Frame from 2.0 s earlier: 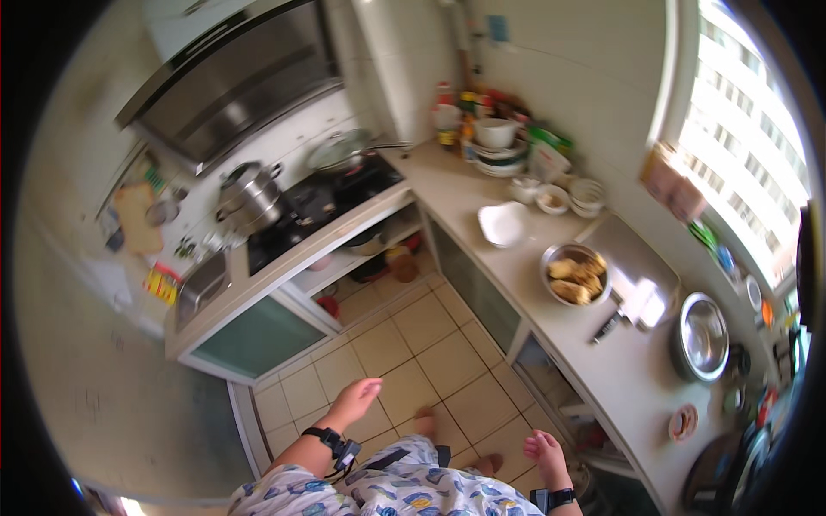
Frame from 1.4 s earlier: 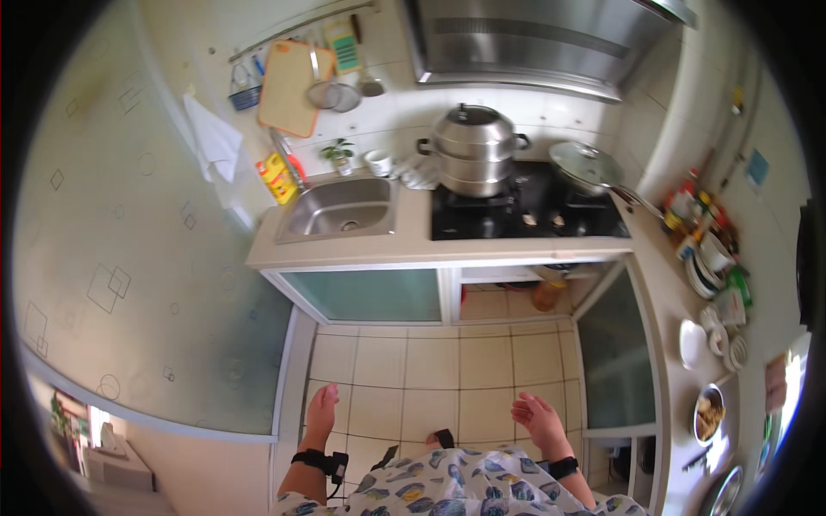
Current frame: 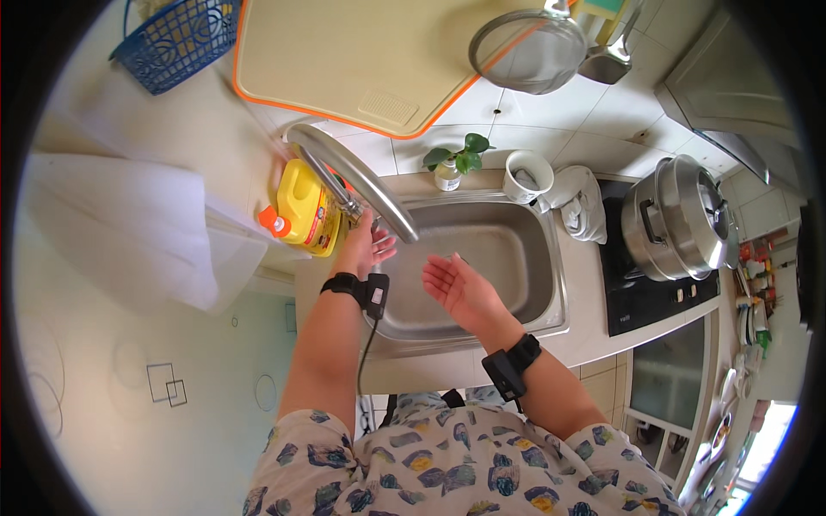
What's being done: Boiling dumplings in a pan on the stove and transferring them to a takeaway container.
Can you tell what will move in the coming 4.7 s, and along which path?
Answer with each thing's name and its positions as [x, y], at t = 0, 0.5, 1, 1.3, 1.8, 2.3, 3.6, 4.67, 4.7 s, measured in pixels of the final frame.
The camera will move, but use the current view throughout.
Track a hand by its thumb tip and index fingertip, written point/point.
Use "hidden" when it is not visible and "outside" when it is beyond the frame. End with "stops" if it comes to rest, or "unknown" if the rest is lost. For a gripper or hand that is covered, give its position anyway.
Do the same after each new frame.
left hand: [372, 211]/[384, 227] [401, 245]/[410, 245] [414, 247]/[412, 263] [420, 260]/[437, 266] [427, 265]/[442, 277] [423, 265]/[431, 255] [426, 247]/[422, 262] [400, 267]/[403, 261] [388, 256]/[390, 253]
right hand: [457, 254]/[432, 260] [431, 249]/[417, 250] [405, 286]/[409, 269] [414, 279]/[421, 264] [436, 261]/[420, 275] [435, 252]/[421, 260] [425, 282]/[423, 268] [423, 256]/[416, 259] [425, 254]/[417, 258]

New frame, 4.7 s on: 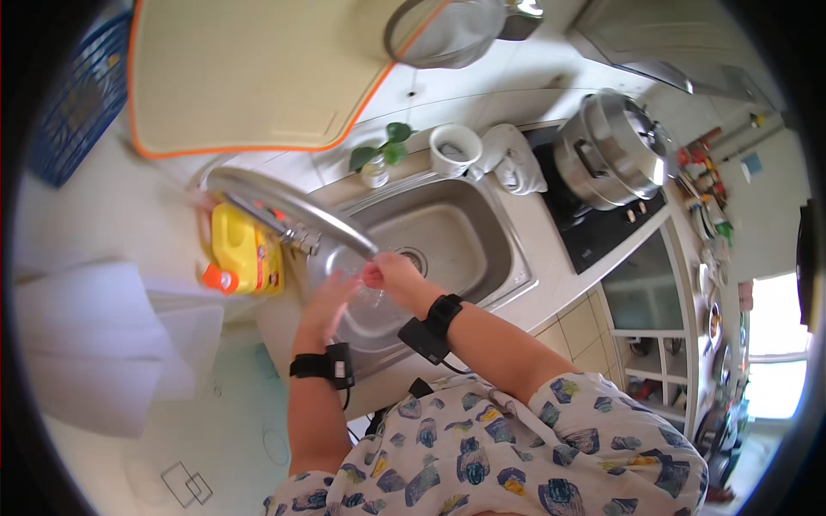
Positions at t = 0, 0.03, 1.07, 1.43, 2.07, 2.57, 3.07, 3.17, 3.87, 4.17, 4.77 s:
grey-white dishcloth: [511, 159] [511, 159] [511, 159] [509, 156] [530, 222] [475, 329] [270, 355] [282, 318] [426, 354] [530, 298] [521, 165]
left hand: [355, 277]/[356, 269] [339, 270]/[339, 266] [391, 261]/[377, 241] [370, 308]/[362, 308] [415, 320]/[398, 308] [367, 358]/[359, 337] [295, 478]/[282, 466] [297, 484]/[286, 473] [283, 435]/[277, 422] [316, 396]/[309, 391] [315, 380]/[292, 361]
right hand: [375, 257]/[368, 263] [375, 255]/[369, 261] [393, 257]/[398, 227] [495, 170]/[502, 156] [517, 227]/[526, 191] [458, 354]/[476, 309] [285, 370]/[259, 363] [281, 339]/[256, 320] [425, 384]/[410, 384] [541, 311]/[543, 291] [455, 208]/[442, 204]

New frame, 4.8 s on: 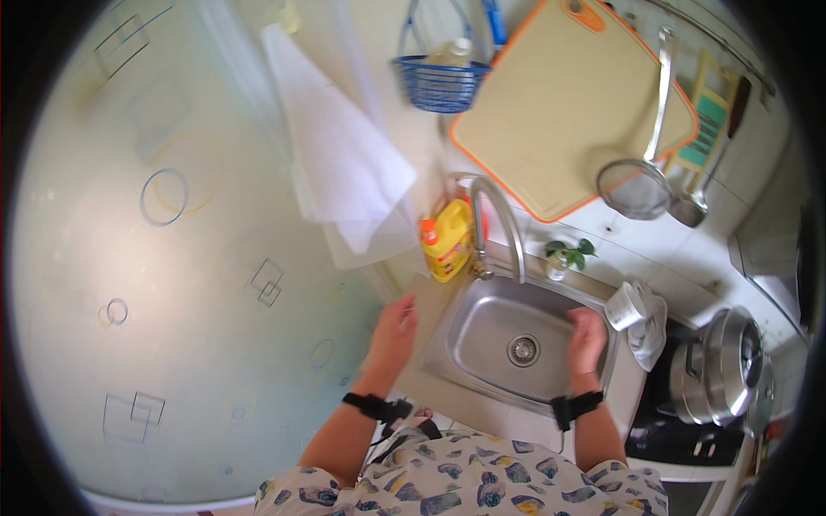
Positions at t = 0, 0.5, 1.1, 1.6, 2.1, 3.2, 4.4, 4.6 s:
white hand towel: [338, 148] [348, 131] [275, 174] [313, 240] [312, 260] [415, 305] [299, 189] [290, 186]
left hand: [417, 326]/[417, 307] [327, 225]/[326, 209] [279, 257]/[292, 227] [308, 253]/[306, 227] [318, 263]/[314, 236] [348, 273]/[355, 263] [265, 55]/[262, 56] [257, 57]/[259, 55]
right hand: [577, 315]/[573, 309] [386, 221]/[384, 213] [272, 192]/[265, 207] [295, 245]/[283, 232] [303, 283]/[309, 258] [702, 162]/[649, 141] [545, 437]/[544, 428] [543, 425]/[543, 415]

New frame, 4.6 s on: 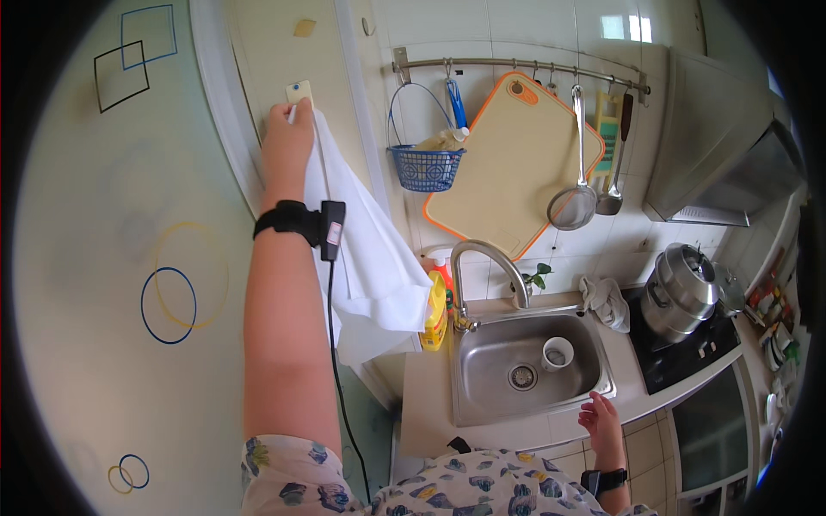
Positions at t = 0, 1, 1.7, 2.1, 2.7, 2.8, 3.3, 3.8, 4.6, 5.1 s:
white hand towel: [361, 245] [440, 273] stops
left hand: [304, 108]/[292, 109] [439, 419]/[429, 404] [688, 392]/[682, 392] [713, 349]/[708, 340] [711, 351]/[711, 346] [726, 331]/[725, 326] [723, 283]/[716, 275] [722, 282]/[718, 275] [732, 271]/[726, 263] [731, 272]/[726, 265]
right hand: [598, 398]/[591, 396] [624, 486]/[629, 481] [683, 515]/[686, 515] [734, 461]/[736, 459] [762, 353]/[761, 348] [760, 341]/[759, 334] [767, 324]/[766, 319] [786, 279]/[782, 289] [792, 278]/[788, 277] [764, 346]/[761, 346]

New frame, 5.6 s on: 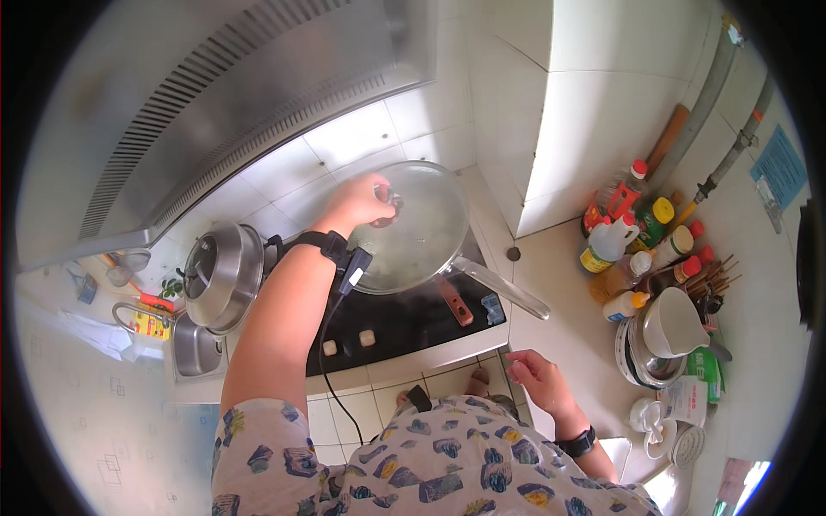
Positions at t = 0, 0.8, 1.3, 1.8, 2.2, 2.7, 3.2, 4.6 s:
glass pan lid: [400, 224] [265, 404] [214, 417] [179, 369] [175, 345] [185, 338] [192, 337] [199, 340]
wooden-handled metal ladle: [449, 294] [449, 294] [449, 294] [450, 274] [417, 271] [198, 344] [219, 336] [232, 350]
left hand: [388, 210]/[386, 192] [267, 388]/[263, 362] [211, 416]/[201, 399] [172, 379]/[164, 362] [171, 344]/[166, 332] [184, 335]/[182, 323] [199, 334]/[198, 322] [147, 293]/[147, 292]
right hand: [518, 364]/[512, 359] [397, 442]/[398, 433] [464, 306]/[478, 284] [467, 285]/[472, 264] [437, 317]/[449, 305] [222, 390]/[230, 386] [234, 367]/[240, 365] [255, 368]/[260, 361]

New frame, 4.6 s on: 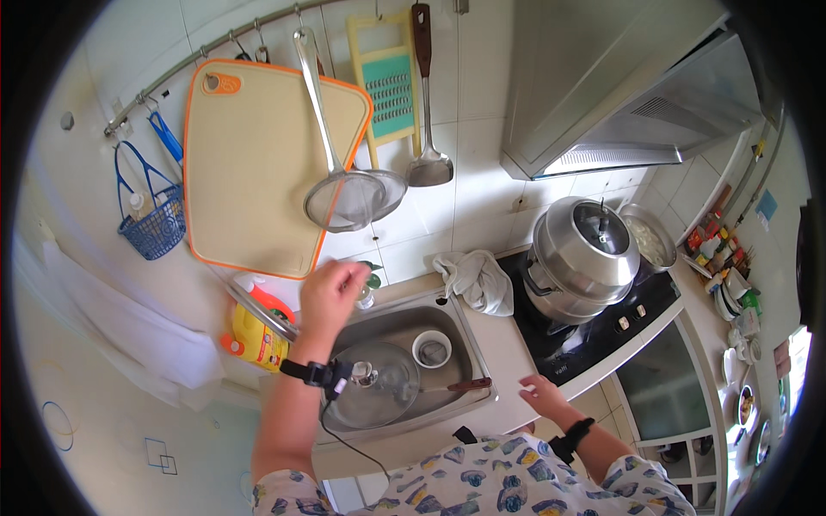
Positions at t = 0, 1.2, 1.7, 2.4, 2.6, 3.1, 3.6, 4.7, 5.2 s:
long-handled mesh strainer: [345, 201] [586, 411] [702, 421] [724, 430] [726, 431] [735, 390] [690, 352] [702, 307] [760, 356]
white square dish: [732, 368] [732, 368] [732, 368] [714, 378] [716, 377] [694, 374] [527, 418] [420, 351] [682, 343]
left hand: [362, 271]/[356, 270] [618, 439]/[623, 430] [714, 450]/[717, 443] [710, 369]/[704, 366] [710, 370]/[706, 366] [681, 370]/[674, 365] [486, 439]/[470, 433] [370, 362]/[360, 357] [655, 339]/[652, 335]
right hand: [520, 393]/[522, 383] [684, 454]/[705, 430] [691, 492]/[692, 488] [713, 465]/[710, 465] [716, 465]/[713, 465] [722, 451]/[719, 449] [702, 424]/[695, 426] [696, 390]/[690, 387] [736, 421]/[730, 418]

